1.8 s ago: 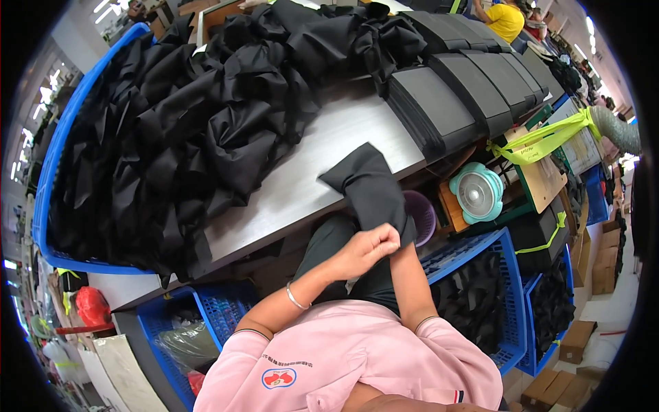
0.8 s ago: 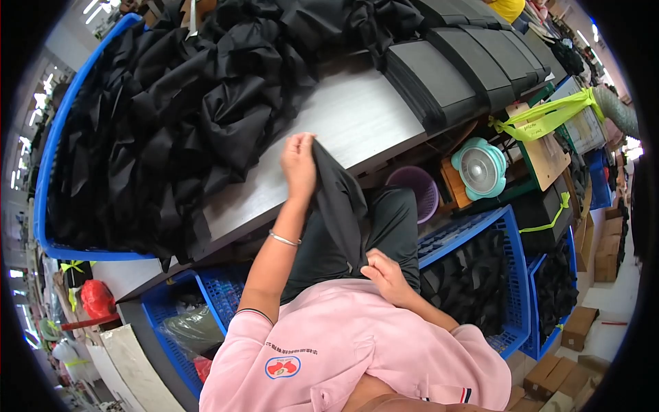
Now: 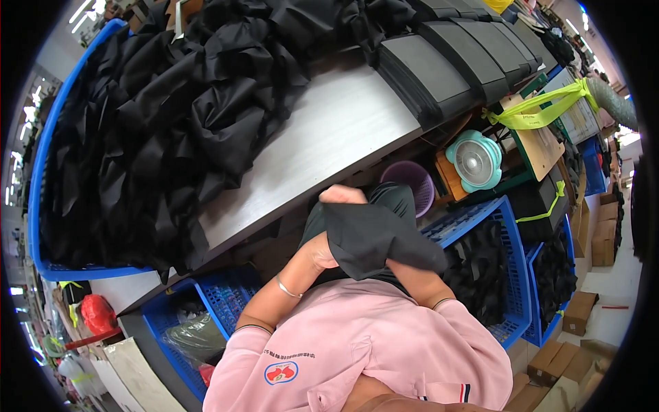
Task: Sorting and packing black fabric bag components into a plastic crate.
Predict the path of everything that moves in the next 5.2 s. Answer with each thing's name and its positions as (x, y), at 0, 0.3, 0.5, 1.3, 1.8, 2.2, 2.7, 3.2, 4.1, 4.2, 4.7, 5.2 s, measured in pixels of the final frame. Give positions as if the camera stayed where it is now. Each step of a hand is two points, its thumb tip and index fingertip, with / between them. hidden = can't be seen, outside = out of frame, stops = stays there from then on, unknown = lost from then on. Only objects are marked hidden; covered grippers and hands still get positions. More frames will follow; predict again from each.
black fabric pouch with loop: (376, 239) (331, 242) (313, 227) (328, 221) (326, 208) (327, 212) (318, 132) (330, 130) (339, 127) stops
left hand: (358, 222)/(373, 223) (363, 185)/(379, 163) (302, 164)/(319, 148) (333, 241)/(336, 222) (344, 214)/(345, 191) (320, 218)/(328, 204) (314, 187)/(319, 181) (292, 146)/(313, 139) (318, 162)/(312, 147) (306, 151)/(302, 139) (321, 91)/(315, 93) (335, 102)/(331, 89)
right hand: (327, 206)/(322, 206) (318, 233)/(314, 230) (354, 215)/(350, 210) (385, 168)/(372, 175) (359, 200)/(366, 178) (372, 199)/(371, 191) (382, 114)/(388, 98) (353, 153)/(341, 147) (360, 162)/(363, 158) (365, 166)/(366, 159) (359, 84)/(357, 70) (356, 106)/(349, 97)

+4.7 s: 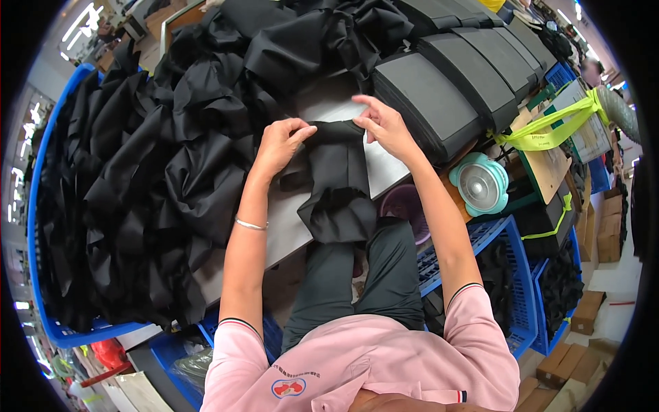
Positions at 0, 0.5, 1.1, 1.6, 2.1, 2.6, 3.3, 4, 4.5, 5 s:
black fabric pouch with loop: (338, 180) (331, 185) (330, 170) (330, 172) (334, 171) (337, 181) (328, 193) (324, 177) (327, 176) (328, 198)
dark gray foam insert panel: (425, 93) (425, 93) (425, 93) (425, 93) (425, 93) (426, 84) (373, 254) (365, 266) (361, 264) hidden
left hand: (314, 131)/(307, 132) (329, 148)/(323, 133) (353, 197)/(351, 169) (356, 201)/(354, 175) (359, 200)/(350, 163) (357, 174)/(341, 149) (348, 267)/(393, 231) (318, 227)/(312, 216) (318, 213)/(310, 202) (361, 269)/(371, 261)
right hand: (357, 120)/(355, 101) (354, 145)/(345, 136) (371, 119)/(363, 110) (350, 126)/(355, 128) (376, 105)/(377, 97) (428, 107)/(430, 104) (391, 289)/(389, 286) (386, 290)/(380, 266) (383, 283)/(373, 264) (370, 267)/(365, 254)

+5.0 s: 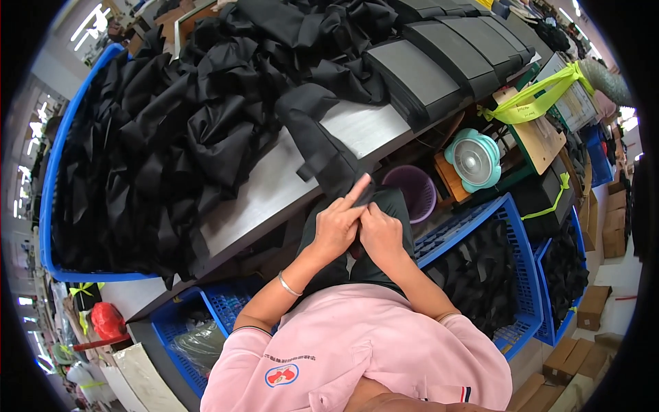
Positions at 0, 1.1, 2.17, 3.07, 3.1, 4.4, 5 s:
black fabric pouch with loop: (324, 149) (358, 172) (355, 174) (350, 192) (351, 192) (340, 200) (336, 184)
left hand: (355, 215)/(364, 207) (352, 231)/(359, 212) (355, 234)/(362, 229) (333, 241)/(353, 222) (332, 240)/(353, 221) (350, 252)/(359, 224) (338, 240)/(328, 208)
right hand: (364, 216)/(359, 202) (380, 184)/(367, 176) (367, 184)/(359, 176) (364, 205)/(351, 203) (362, 206)/(349, 205) (361, 216)/(348, 214) (350, 196)/(339, 191)

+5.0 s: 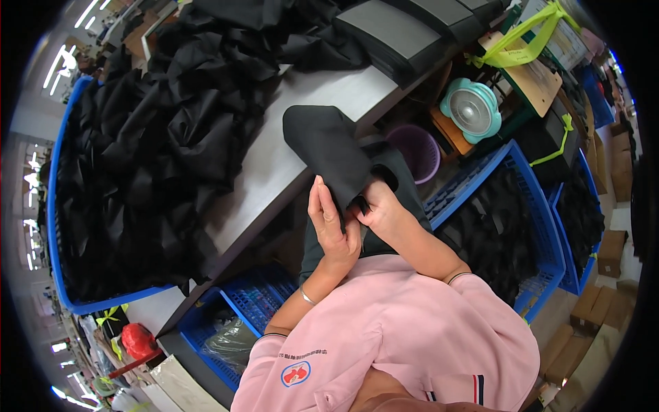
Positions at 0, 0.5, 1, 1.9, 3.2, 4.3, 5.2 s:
black fabric pouch with loop: (329, 154) (332, 125) (334, 130) (324, 133) (351, 181) (492, 244) hidden
left hand: (342, 213)/(323, 181) (304, 204)/(294, 182) (330, 200)/(334, 202) (319, 195)/(312, 192) (335, 185)/(331, 179) (401, 206)/(398, 190) (370, 211)/(373, 205)
right hand: (346, 165)/(335, 162) (330, 156)/(331, 155) (327, 188)/(325, 178) (320, 181)/(325, 176) (369, 169)/(366, 163) (503, 256)/(506, 253) (365, 91)/(363, 84)

